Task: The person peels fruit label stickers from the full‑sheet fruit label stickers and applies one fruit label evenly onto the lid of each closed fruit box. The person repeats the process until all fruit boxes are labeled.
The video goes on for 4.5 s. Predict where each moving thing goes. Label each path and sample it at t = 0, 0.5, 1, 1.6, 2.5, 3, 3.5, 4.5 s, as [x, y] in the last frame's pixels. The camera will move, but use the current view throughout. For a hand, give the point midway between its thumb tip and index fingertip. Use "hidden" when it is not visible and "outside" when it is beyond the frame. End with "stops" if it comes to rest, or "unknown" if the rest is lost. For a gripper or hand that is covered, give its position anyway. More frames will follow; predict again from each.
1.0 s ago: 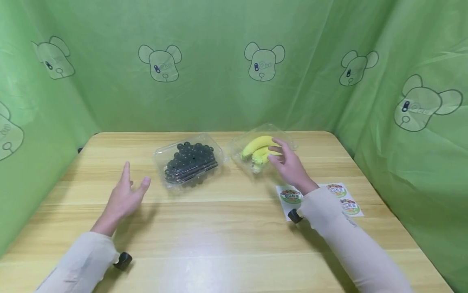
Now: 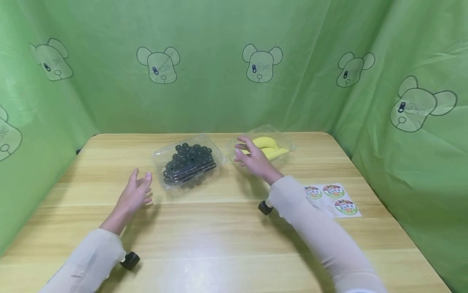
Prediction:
left hand: [156, 168] [157, 168] [159, 169] [165, 170] [169, 172] stops
right hand: [247, 143] [241, 144] [236, 145] [230, 148] stops

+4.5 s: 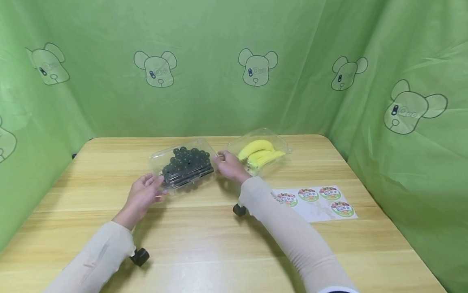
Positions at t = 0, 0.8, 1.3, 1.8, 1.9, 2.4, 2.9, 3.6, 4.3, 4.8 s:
clear plastic box of dark grapes: [185, 166] [185, 167] [185, 166] [185, 166] [185, 165] [187, 167] [188, 169] [190, 170] [192, 173] [194, 175]
right hand: [227, 154] [227, 155] [227, 154] [227, 155] [227, 155] [229, 158] [231, 160] [235, 163] [236, 168] [237, 171]

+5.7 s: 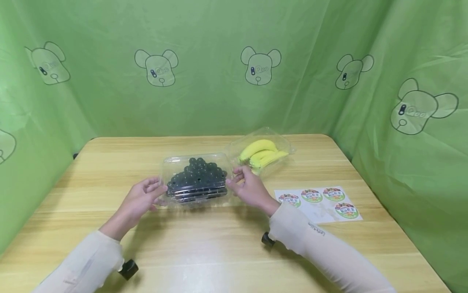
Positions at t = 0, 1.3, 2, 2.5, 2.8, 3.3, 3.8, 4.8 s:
clear plastic box of dark grapes: [197, 179] [199, 185] [200, 187] stops
left hand: [176, 180] [176, 184] [177, 187] stops
right hand: [241, 175] [242, 181] [243, 185] [244, 186] [243, 186] stops

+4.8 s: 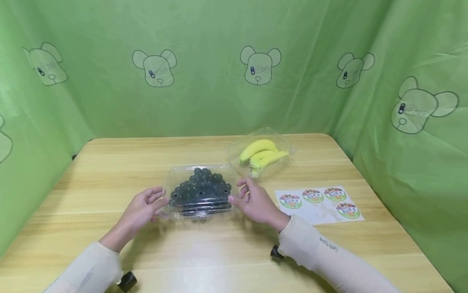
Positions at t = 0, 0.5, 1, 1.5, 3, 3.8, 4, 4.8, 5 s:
right hand: [244, 191] [244, 191] [244, 193] [245, 193] [247, 193] [252, 191] [256, 190] [269, 195] [272, 195]

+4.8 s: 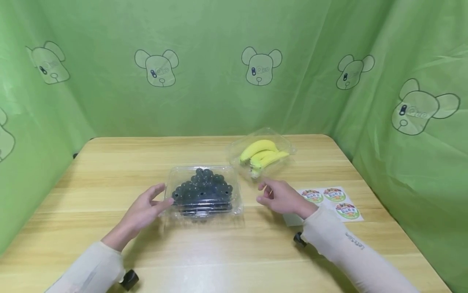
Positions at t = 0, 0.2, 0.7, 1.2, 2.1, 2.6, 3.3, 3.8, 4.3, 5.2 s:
right hand: [269, 195] [272, 195] [281, 192] [289, 195] [296, 196] [300, 197] [298, 202] [298, 202] [298, 201] [297, 197]

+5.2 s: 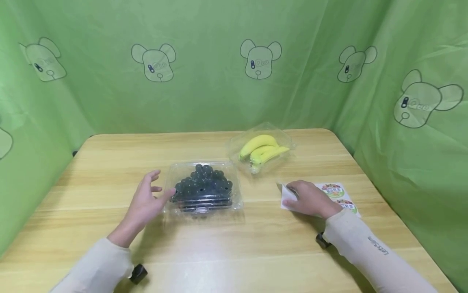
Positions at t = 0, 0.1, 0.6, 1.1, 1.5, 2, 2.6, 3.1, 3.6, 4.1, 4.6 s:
white sheet of round fruit label stickers: [317, 199] [316, 199] [313, 198] [310, 198] [309, 198] [306, 197] [303, 197] [302, 197] stops
left hand: [179, 178] [181, 177] [199, 174] [240, 178] [264, 177] [287, 188] [284, 186] [291, 190] [290, 193] [287, 193] [285, 190]
right hand: [297, 192] [296, 191] [293, 191] [290, 191] [289, 192] [286, 193] [284, 194] [283, 196] [284, 193] [284, 192] [288, 185]

